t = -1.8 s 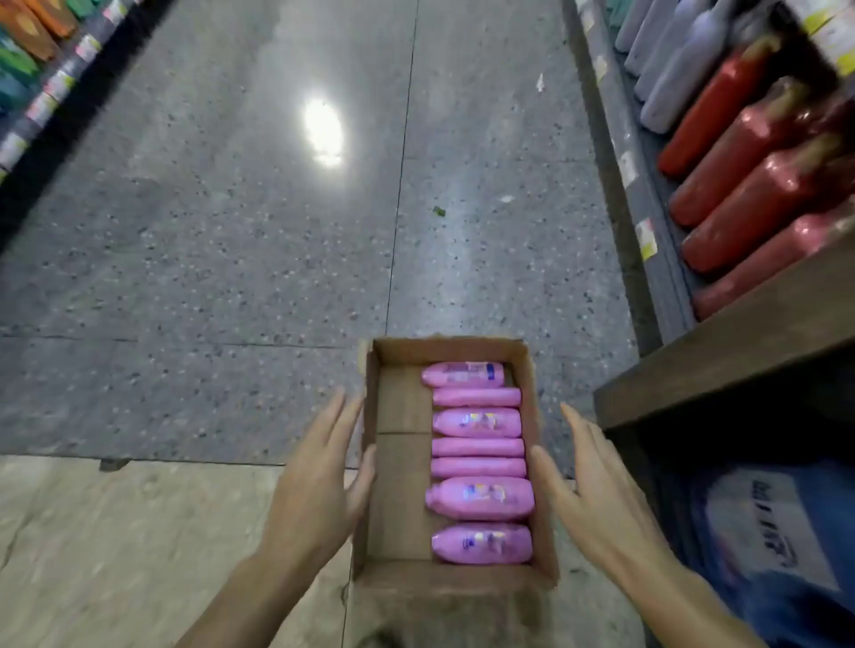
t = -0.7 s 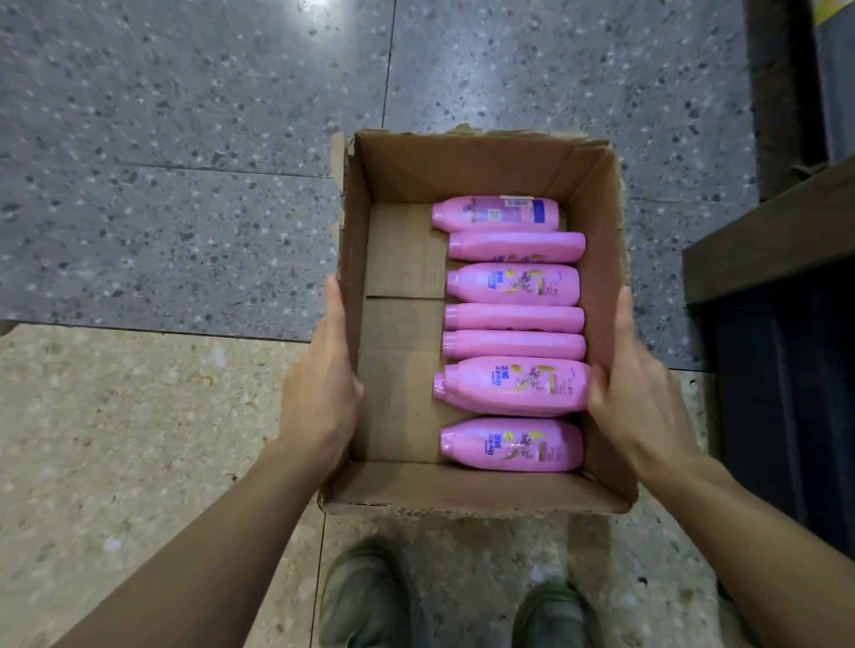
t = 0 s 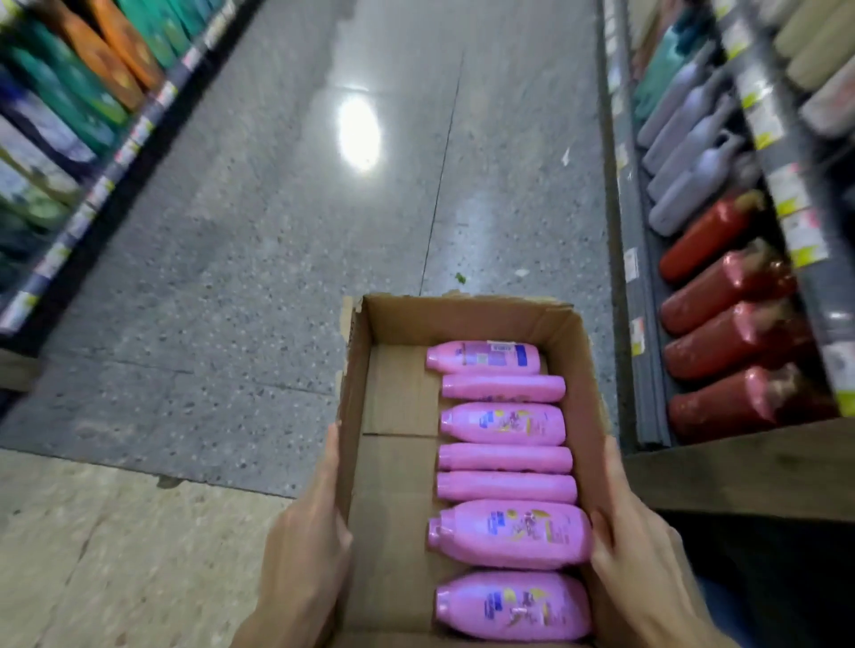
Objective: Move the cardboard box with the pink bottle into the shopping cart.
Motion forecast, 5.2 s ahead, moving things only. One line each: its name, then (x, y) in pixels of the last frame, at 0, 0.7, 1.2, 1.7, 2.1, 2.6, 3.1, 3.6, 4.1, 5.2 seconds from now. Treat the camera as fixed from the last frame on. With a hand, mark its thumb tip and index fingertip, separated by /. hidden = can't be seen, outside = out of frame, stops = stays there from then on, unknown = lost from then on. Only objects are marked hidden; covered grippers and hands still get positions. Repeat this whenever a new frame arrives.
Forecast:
open cardboard box: (470, 481) outside outside outside outside outside outside outside outside outside
pink shampoo bottle: (512, 533) outside outside outside outside outside outside outside outside outside
pink shampoo bottle: (508, 486) outside outside outside outside outside outside outside outside outside
pink shampoo bottle: (505, 458) outside outside outside outside outside outside outside outside outside
pink shampoo bottle: (513, 607) outside outside outside outside outside outside outside outside outside
pink shampoo bottle: (504, 424) outside outside outside outside outside outside outside outside outside
pink shampoo bottle: (504, 387) outside outside outside outside outside outside outside outside outside
purplish-pink shampoo bottle: (484, 358) outside outside outside outside outside outside outside outside outside
left hand: (347, 503)/(335, 420) outside outside outside outside outside outside outside outside outside
right hand: (575, 514)/(609, 433) outside outside outside outside outside outside outside outside outside

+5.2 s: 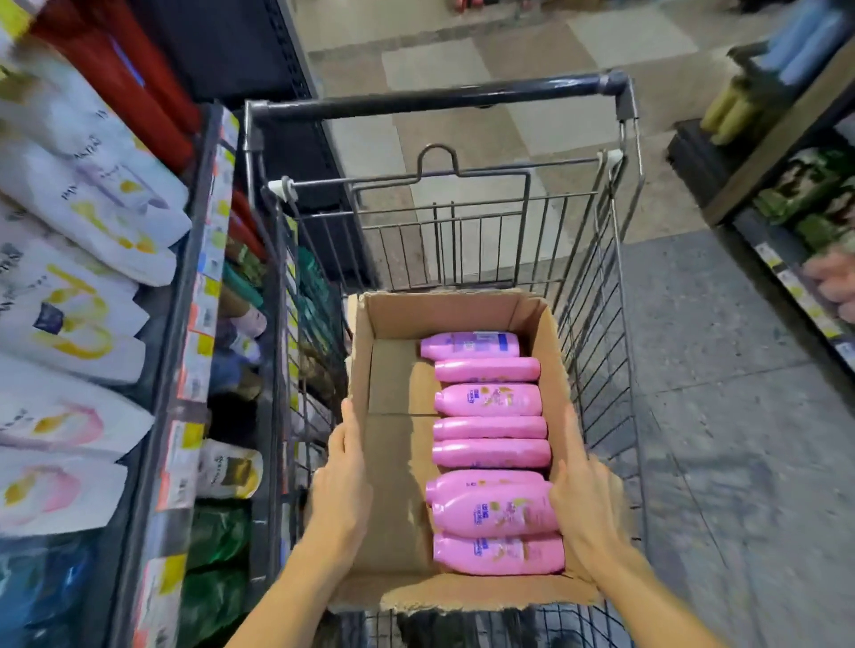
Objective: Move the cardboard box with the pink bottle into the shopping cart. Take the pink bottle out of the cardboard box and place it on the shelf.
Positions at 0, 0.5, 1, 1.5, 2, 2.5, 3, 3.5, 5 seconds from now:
open cardboard box: (461, 452) (456, 467) (456, 474) (444, 476) stops
pink shampoo bottle: (494, 512) (484, 513) (482, 522) (482, 522) (484, 525) (461, 517) (432, 479) hidden hidden
pink shampoo bottle: (492, 453) (479, 470) (478, 479) (470, 477) (468, 480) (471, 469) (469, 434) hidden hidden
pink shampoo bottle: (484, 481) (478, 494) (477, 502) (487, 506) stops
pink shampoo bottle: (490, 428) (481, 451) (480, 461) (480, 454) stops
pink shampoo bottle: (488, 399) (479, 428) stops
pink shampoo bottle: (488, 370) (475, 402) (475, 414) stops
purplish-pink shampoo bottle: (470, 346) (461, 382) (461, 393) stops
left hand: (343, 480)/(340, 400) (369, 503)/(362, 443) (376, 503)/(366, 451) (475, 546)/(444, 522) (476, 502)/(458, 502) (450, 487)/(432, 477) (400, 431)/(407, 438) unknown
right hand: (573, 475)/(576, 401) (541, 488)/(542, 427) (533, 489)/(534, 442) (500, 473)/(493, 465) (502, 509)/(495, 487) (478, 484)/(485, 475) (450, 426)/(460, 426) unknown

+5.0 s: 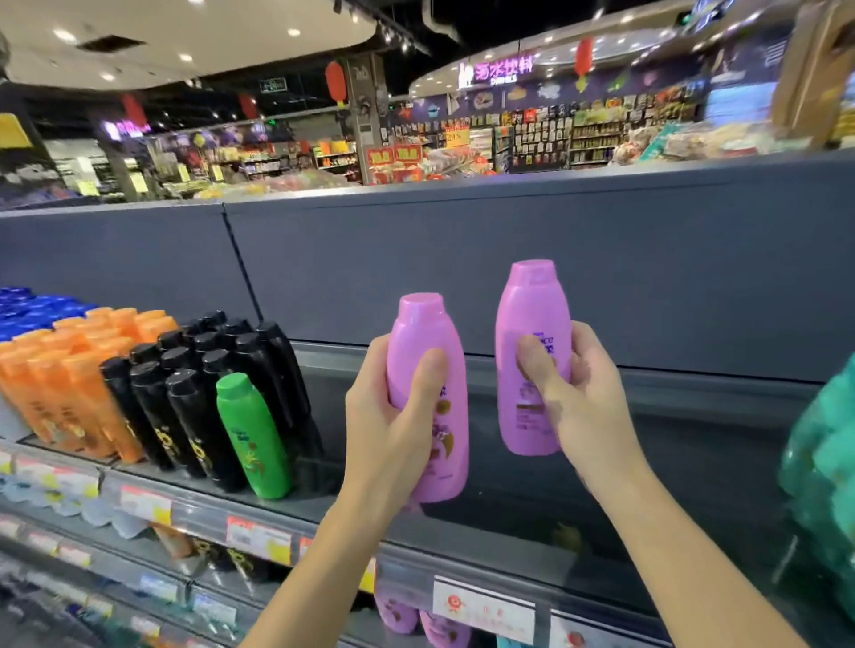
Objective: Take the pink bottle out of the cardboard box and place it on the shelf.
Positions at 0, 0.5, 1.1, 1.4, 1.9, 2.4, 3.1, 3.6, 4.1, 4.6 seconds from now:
pink shampoo bottle: (427, 398) (397, 381) (396, 384) (409, 383) (420, 394) stops
pink shampoo bottle: (533, 358) (490, 394) (493, 400) stops
left hand: (435, 352)/(435, 368) (401, 352)/(406, 352) (395, 355)/(403, 350) (411, 355)/(416, 344) (420, 373)/(425, 359) (462, 445)/(456, 395) unknown
right hand: (524, 346)/(526, 335) (473, 391)/(488, 365) (498, 388)/(522, 364) (504, 452)/(530, 419) (496, 551)/(528, 518) (589, 588)/(618, 545) unknown

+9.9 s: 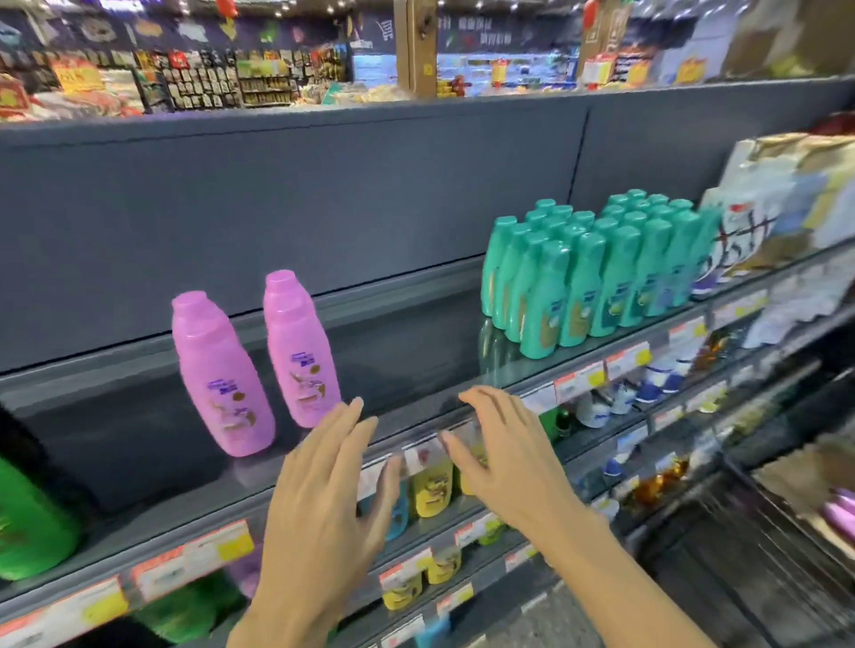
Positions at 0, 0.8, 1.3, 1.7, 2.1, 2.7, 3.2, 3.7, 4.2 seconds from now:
pink shampoo bottle: (830, 560) (830, 560) (830, 560) (830, 560) (830, 560) (830, 565) outside outside outside
pink shampoo bottle: outside outside outside outside outside (850, 551) outside outside outside
left hand: (391, 465)/(373, 426) outside outside (842, 500)/(837, 488) (826, 540)/(808, 531) (815, 565)/(805, 560) outside outside outside
right hand: (446, 431)/(460, 397) outside outside outside outside (833, 534)/(841, 538) outside outside outside

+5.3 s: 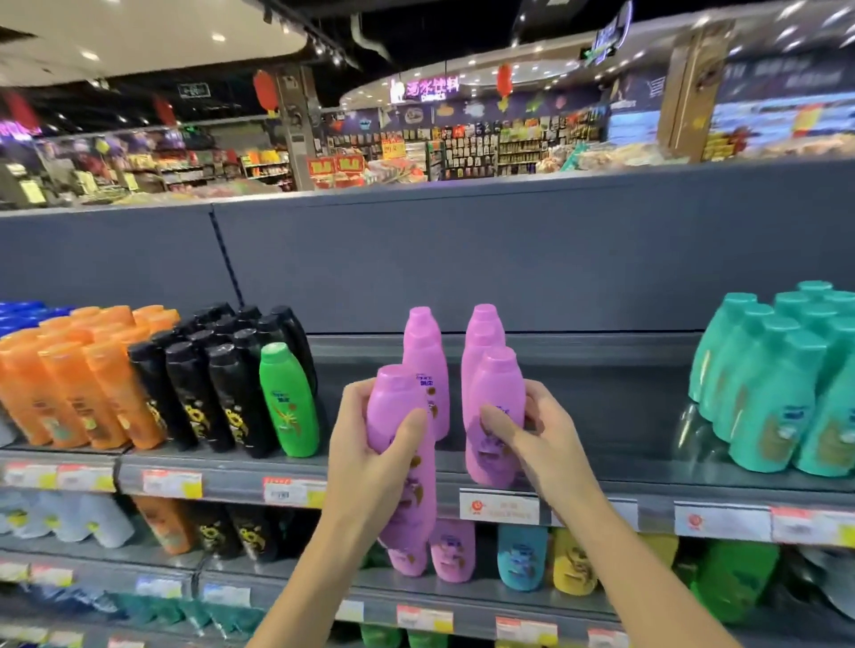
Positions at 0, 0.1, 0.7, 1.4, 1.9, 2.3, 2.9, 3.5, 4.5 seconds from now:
pink shampoo bottle: (402, 457) (407, 439) (400, 408) (417, 406) (415, 405) (415, 405) hidden hidden hidden
pink shampoo bottle: (496, 417) (487, 407) (482, 404) (482, 405) (480, 400) (480, 400) hidden hidden hidden
left hand: (419, 417)/(405, 398) (427, 401)/(412, 382) (416, 385)/(407, 355) (422, 389)/(402, 352) (414, 407)/(392, 363) (685, 577)/(653, 538) outside outside outside
right hand: (482, 414)/(493, 390) (472, 407)/(484, 382) (475, 432)/(497, 390) (485, 441)/(502, 401) (494, 448)/(525, 405) (724, 560)/(769, 513) unknown

